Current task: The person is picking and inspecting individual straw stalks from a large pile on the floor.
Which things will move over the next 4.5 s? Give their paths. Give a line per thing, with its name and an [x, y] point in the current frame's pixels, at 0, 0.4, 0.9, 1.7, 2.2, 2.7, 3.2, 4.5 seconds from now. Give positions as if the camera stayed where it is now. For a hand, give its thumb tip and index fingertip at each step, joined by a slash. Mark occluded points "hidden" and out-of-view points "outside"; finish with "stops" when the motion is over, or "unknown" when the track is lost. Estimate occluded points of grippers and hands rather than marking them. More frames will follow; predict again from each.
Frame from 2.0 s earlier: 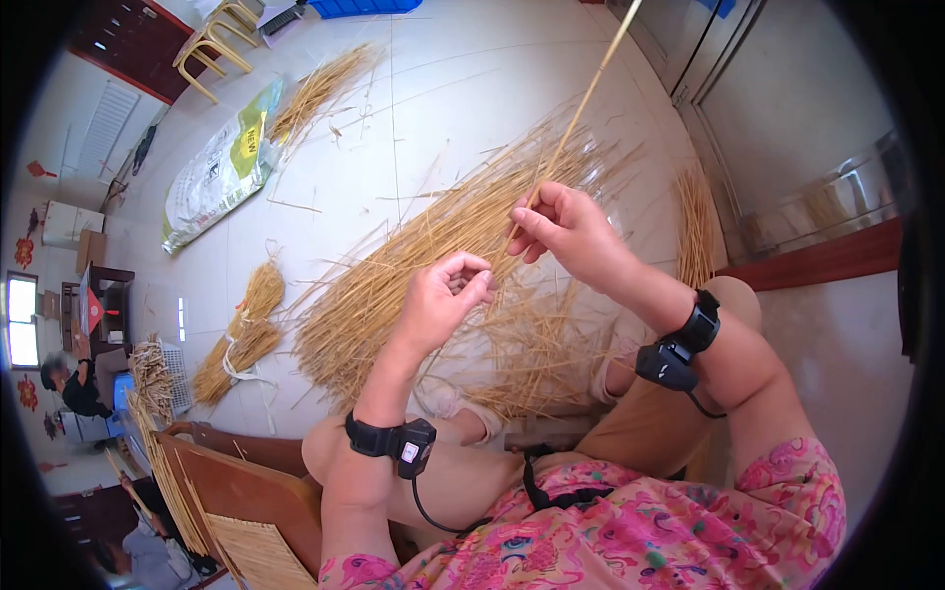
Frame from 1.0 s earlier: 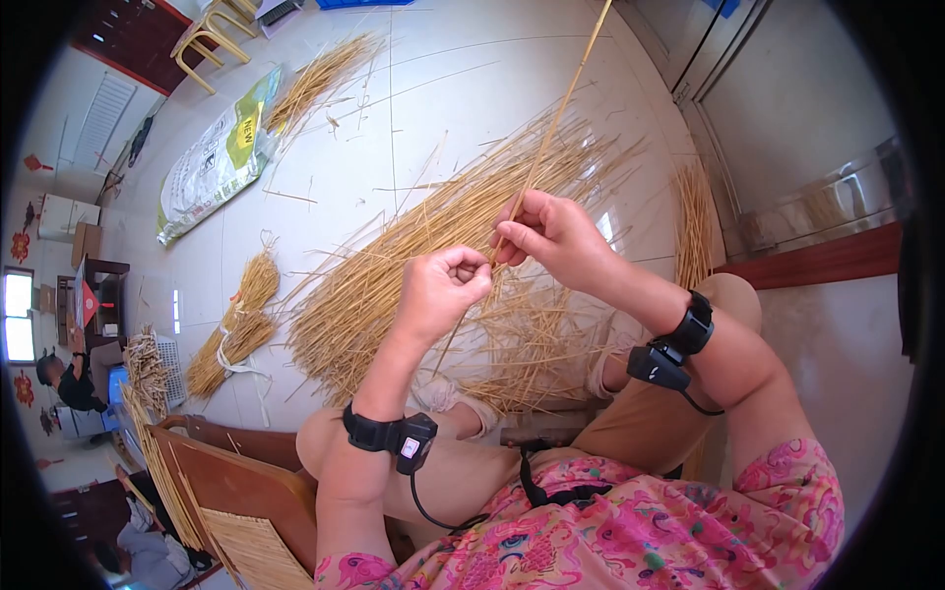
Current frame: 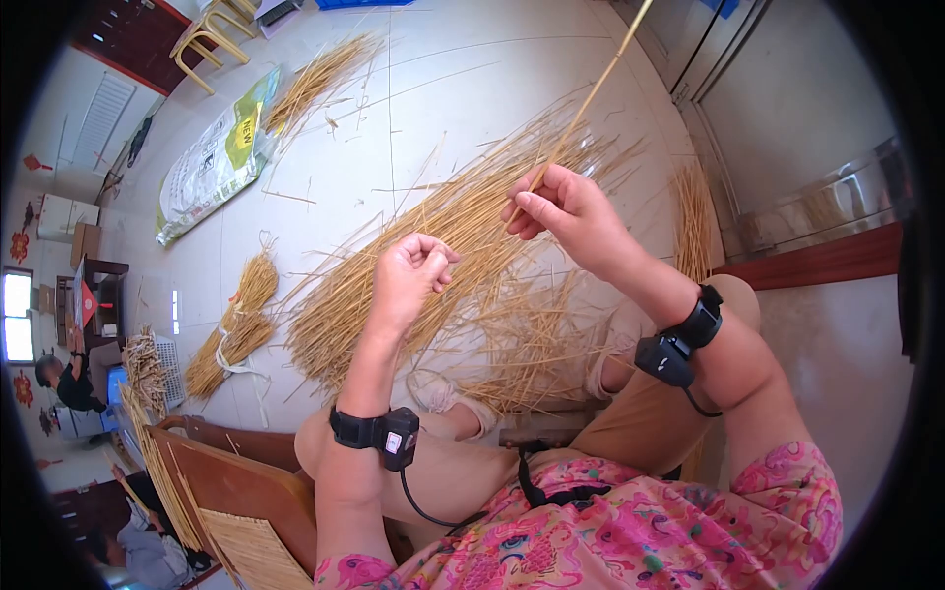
long yellow straw stalk: [555, 156] [534, 164] [534, 164] [532, 165] [532, 165] [543, 167] [521, 174] [577, 141]
left hand: [446, 248]/[450, 247] [483, 270]/[487, 264] [480, 275]/[486, 272] [488, 273]/[487, 271] [480, 270]/[480, 270] [466, 266]/[469, 267] [494, 279]/[496, 277] [396, 280]/[391, 257]
right hand: [522, 194]/[515, 197] [505, 223]/[498, 223] [505, 231]/[496, 226] [500, 234]/[492, 231] [500, 237]/[492, 235] [533, 194]/[514, 188] [508, 229]/[491, 223] [579, 132]/[563, 141]

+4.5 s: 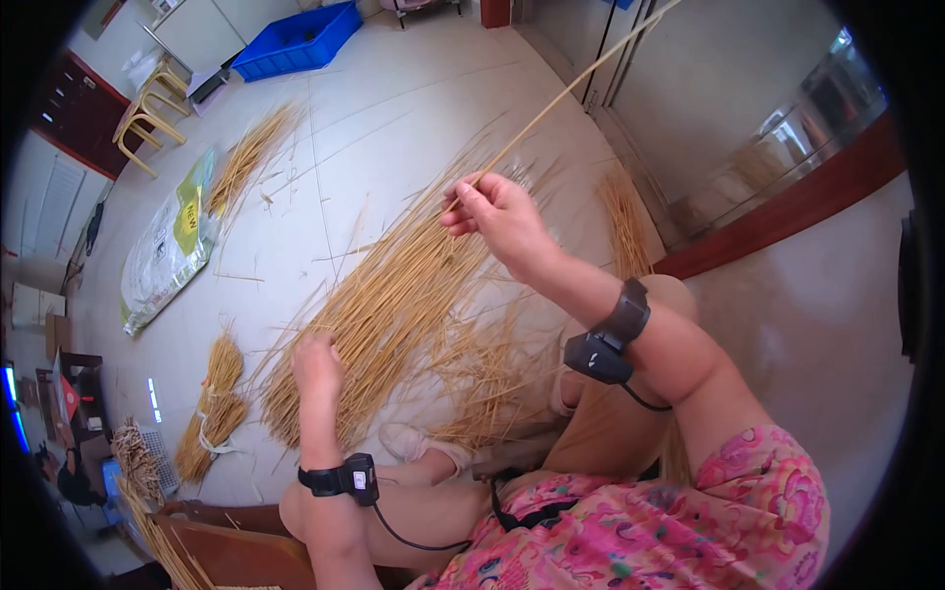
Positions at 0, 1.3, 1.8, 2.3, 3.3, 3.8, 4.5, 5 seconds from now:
long yellow straw stalk: [461, 192] [447, 203] [445, 198] [415, 224] [244, 262] [589, 128] hidden hidden
left hand: [338, 347]/[330, 327] [353, 318]/[356, 314] [359, 322]/[364, 325] [359, 312]/[364, 312] [275, 282]/[298, 274] [388, 317]/[372, 299] [382, 366]/[374, 357] [387, 374]/[381, 370]
right hand: [460, 184]/[448, 195] [510, 125]/[494, 134] [488, 157]/[493, 171] [442, 354]/[423, 330] [382, 336]/[373, 316] [586, 134]/[576, 123] [678, 408]/[679, 404] [691, 262]/[672, 260]

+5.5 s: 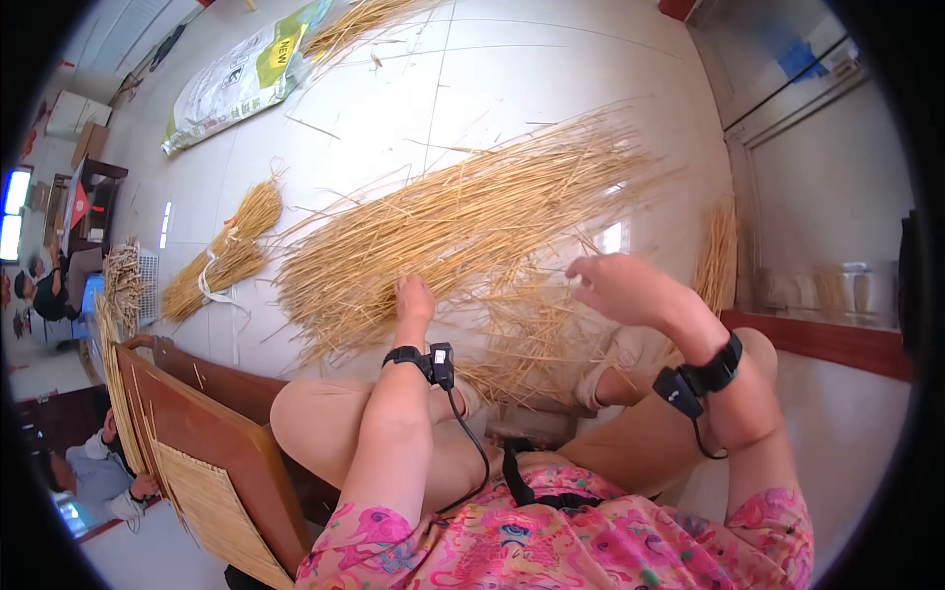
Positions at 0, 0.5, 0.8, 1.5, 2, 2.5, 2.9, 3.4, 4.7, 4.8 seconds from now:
long yellow straw stalk: hidden hidden hidden hidden [405, 187] [226, 192] [214, 140] [199, 116] [688, 150] [695, 155]
left hand: [423, 285]/[420, 283] [381, 236]/[373, 227] [385, 218]/[379, 209] [399, 232]/[400, 230] [364, 206]/[363, 201] [189, 224]/[187, 216] [158, 191]/[155, 180] unknown
right hand: [579, 294]/[577, 276] [579, 282]/[577, 261] [573, 276]/[570, 254] [575, 274]/[577, 262] [581, 281]/[590, 266] [597, 276]/[604, 260] [598, 251]/[601, 238] [604, 234]/[604, 227] [768, 134]/[744, 139] [743, 138]/[718, 145]

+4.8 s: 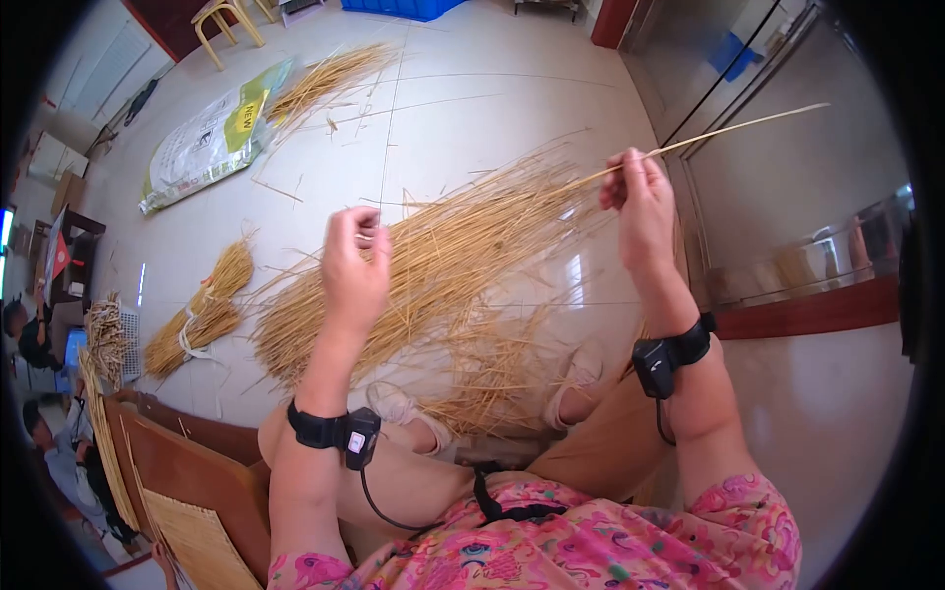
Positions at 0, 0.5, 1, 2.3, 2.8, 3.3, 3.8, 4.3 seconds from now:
long yellow straw stalk: [591, 177] [577, 183] [579, 186] [586, 183] [637, 173] [606, 178] [588, 189] [565, 218]
left hand: [383, 227]/[374, 210] [397, 236]/[398, 230] [424, 245]/[431, 249] [428, 269]/[436, 262] [276, 231]/[283, 219] [472, 283]/[469, 242] [431, 269]/[426, 257] [464, 259]/[459, 255]
right hand: [633, 151]/[611, 163] [612, 162]/[587, 173] [591, 170]/[576, 180] [658, 143]/[642, 153] [703, 146]/[686, 153] [577, 183]/[556, 185] [587, 178]/[574, 194] [517, 232]/[502, 243]

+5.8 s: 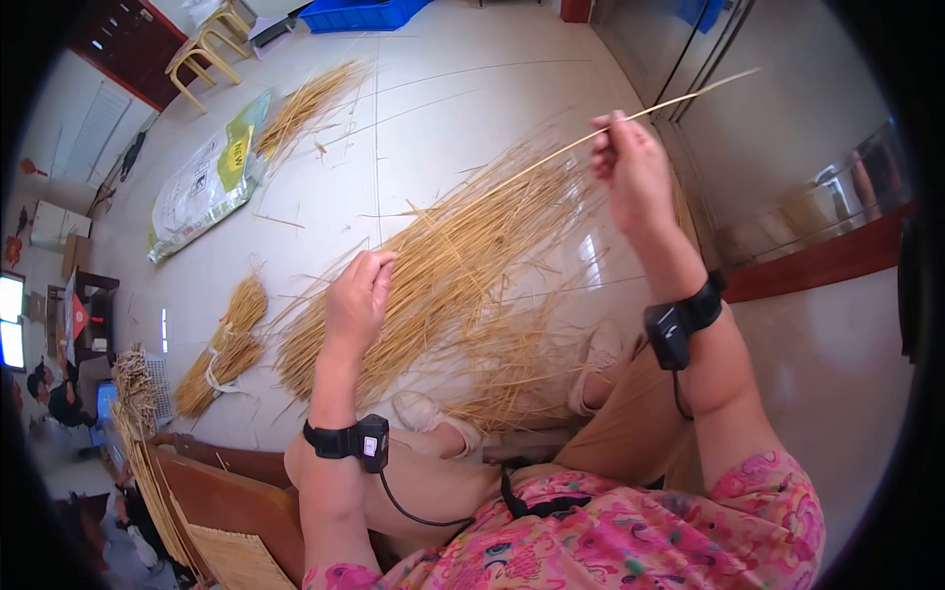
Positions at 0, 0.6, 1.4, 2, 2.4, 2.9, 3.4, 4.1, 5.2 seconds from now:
long yellow straw stalk: [569, 147] [615, 104] [791, 250] hidden hidden hidden hidden hidden hidden
long yellow straw stalk: hidden hidden hidden hidden hidden hidden [336, 192] [531, 199] [542, 208]
left hand: [391, 265]/[389, 259] [403, 270]/[400, 270] [404, 334]/[396, 322] [394, 331]/[386, 325] [393, 315]/[388, 310] [386, 301]/[384, 297] [290, 261]/[289, 245] [414, 277]/[418, 265] [425, 255]/[429, 260]
right hand: [616, 115]/[596, 126] [608, 100]/[585, 117] [773, 243]/[768, 250] [712, 375]/[717, 372] [721, 387]/[726, 381] [556, 198]/[549, 205] [484, 279]/[486, 280] [525, 193]/[516, 205] [480, 247]/[478, 255]

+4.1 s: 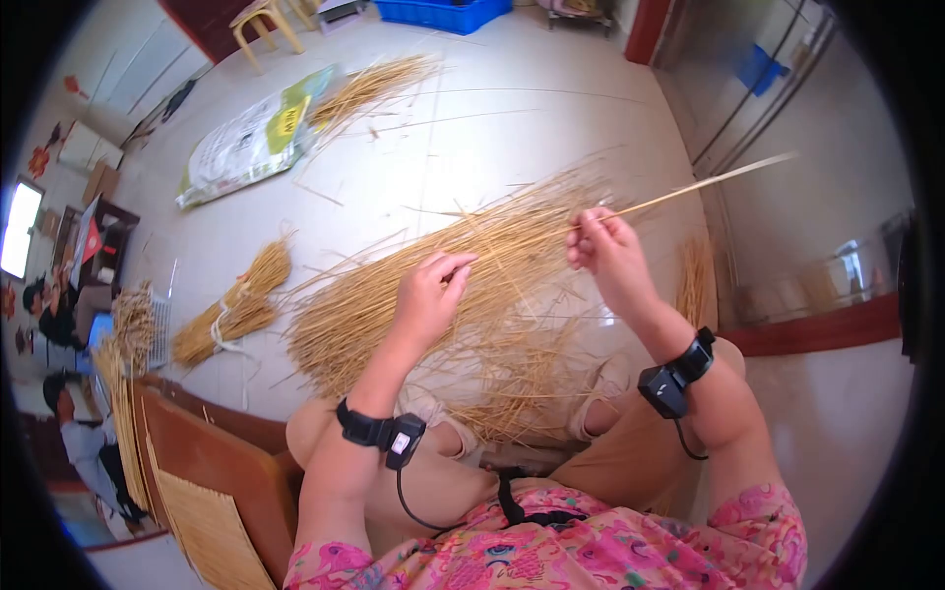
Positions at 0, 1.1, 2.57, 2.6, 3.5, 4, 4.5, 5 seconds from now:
long yellow straw stalk: [591, 221] [599, 232] [628, 193] [631, 193] [609, 212] [596, 225] [583, 228] [560, 243]
left hand: [468, 270]/[474, 261] [484, 252]/[487, 258] [419, 233]/[437, 242] [412, 232]/[430, 243] [491, 301]/[492, 286] [497, 278]/[499, 257] [492, 269]/[495, 254] [480, 245]/[482, 249]
right hand: [586, 214]/[576, 224] [537, 255]/[533, 262] [633, 182]/[620, 195] [638, 180]/[625, 193] [543, 251]/[532, 259] [545, 243]/[535, 254] [577, 224]/[557, 232] [556, 240]/[537, 247]

